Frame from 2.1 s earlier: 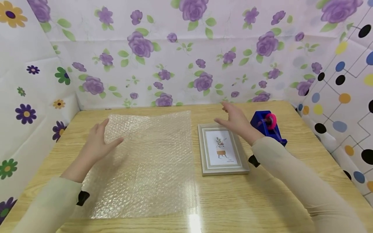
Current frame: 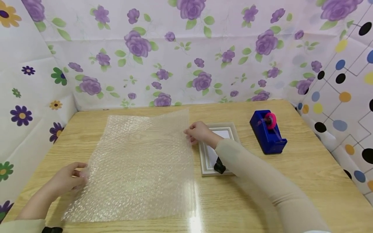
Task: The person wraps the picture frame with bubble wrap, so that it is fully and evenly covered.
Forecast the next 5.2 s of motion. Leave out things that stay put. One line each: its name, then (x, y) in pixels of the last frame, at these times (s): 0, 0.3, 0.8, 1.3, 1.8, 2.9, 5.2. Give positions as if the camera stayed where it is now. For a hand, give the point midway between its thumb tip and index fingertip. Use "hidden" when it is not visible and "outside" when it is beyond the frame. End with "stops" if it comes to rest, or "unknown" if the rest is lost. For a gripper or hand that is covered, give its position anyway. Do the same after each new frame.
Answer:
clear bubble wrap sheet: (142, 162) (143, 162) (148, 163) stops
left hand: (87, 170) (88, 170) (82, 181) (86, 173) (86, 163) (81, 161) (83, 165)
right hand: (184, 133) (188, 137) (194, 139) (198, 140) (210, 132) (220, 148) (236, 145)

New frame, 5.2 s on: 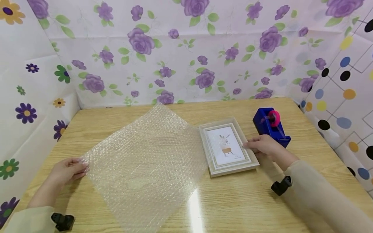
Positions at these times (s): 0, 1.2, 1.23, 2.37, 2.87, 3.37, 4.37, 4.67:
clear bubble wrap sheet: (153, 160) (154, 160) (154, 160) (154, 160) (157, 159) (166, 159) (186, 156) (190, 155)
beige picture frame: (227, 146) (236, 138) (236, 138) (246, 128) (247, 124) (239, 124) (222, 124) (217, 125)
left hand: (87, 162) (104, 163) (104, 164) (110, 170) (114, 168) (123, 165) (141, 162) (146, 161)
right hand: (239, 143) (248, 137) (248, 137) (262, 127) (264, 124) unknown

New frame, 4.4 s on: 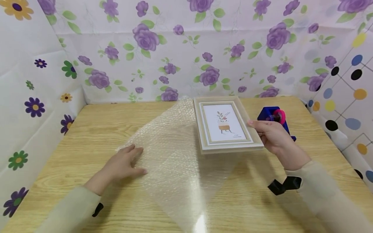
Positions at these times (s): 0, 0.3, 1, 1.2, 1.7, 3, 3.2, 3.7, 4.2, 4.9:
beige picture frame: (225, 123) (219, 124) (204, 133) (201, 135) (200, 137) (197, 139) stops
left hand: (144, 158) (149, 158) (154, 158) stops
right hand: (243, 122) (236, 123) (221, 130) (217, 132) (215, 134) (212, 138) (213, 138) (212, 140) stops

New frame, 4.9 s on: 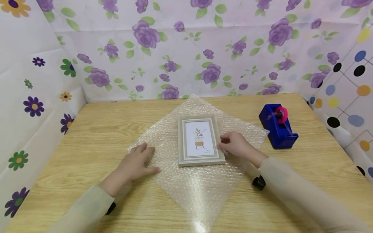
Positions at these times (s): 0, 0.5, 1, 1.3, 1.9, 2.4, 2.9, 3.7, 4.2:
clear bubble wrap sheet: (197, 152) (197, 152) (197, 152) (197, 152) (198, 153) (198, 152) (198, 143) stops
left hand: (156, 157) (155, 159) (163, 178) (165, 182) (166, 183) (167, 182) (164, 170) (165, 155) (166, 153)
right hand: (215, 141) (219, 147) (224, 170) (227, 182) (227, 182) (226, 182) (226, 168) (220, 147) (218, 146)

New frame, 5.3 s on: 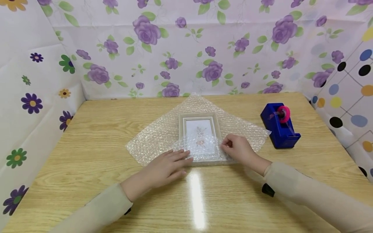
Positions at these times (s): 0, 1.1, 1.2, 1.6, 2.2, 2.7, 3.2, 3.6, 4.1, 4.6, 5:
right hand: (220, 145) (213, 156) (213, 157) (212, 156) (213, 116) (212, 110) (209, 107) (201, 106) (199, 107) (201, 115) (201, 121)

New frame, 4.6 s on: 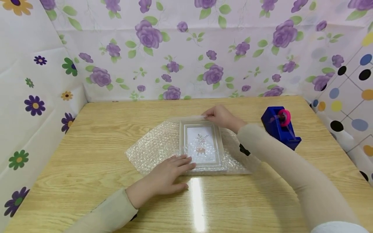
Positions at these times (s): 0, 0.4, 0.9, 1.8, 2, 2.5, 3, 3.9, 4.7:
right hand: (202, 118) (202, 124) (202, 128) (200, 138) (198, 141) (199, 146) stops

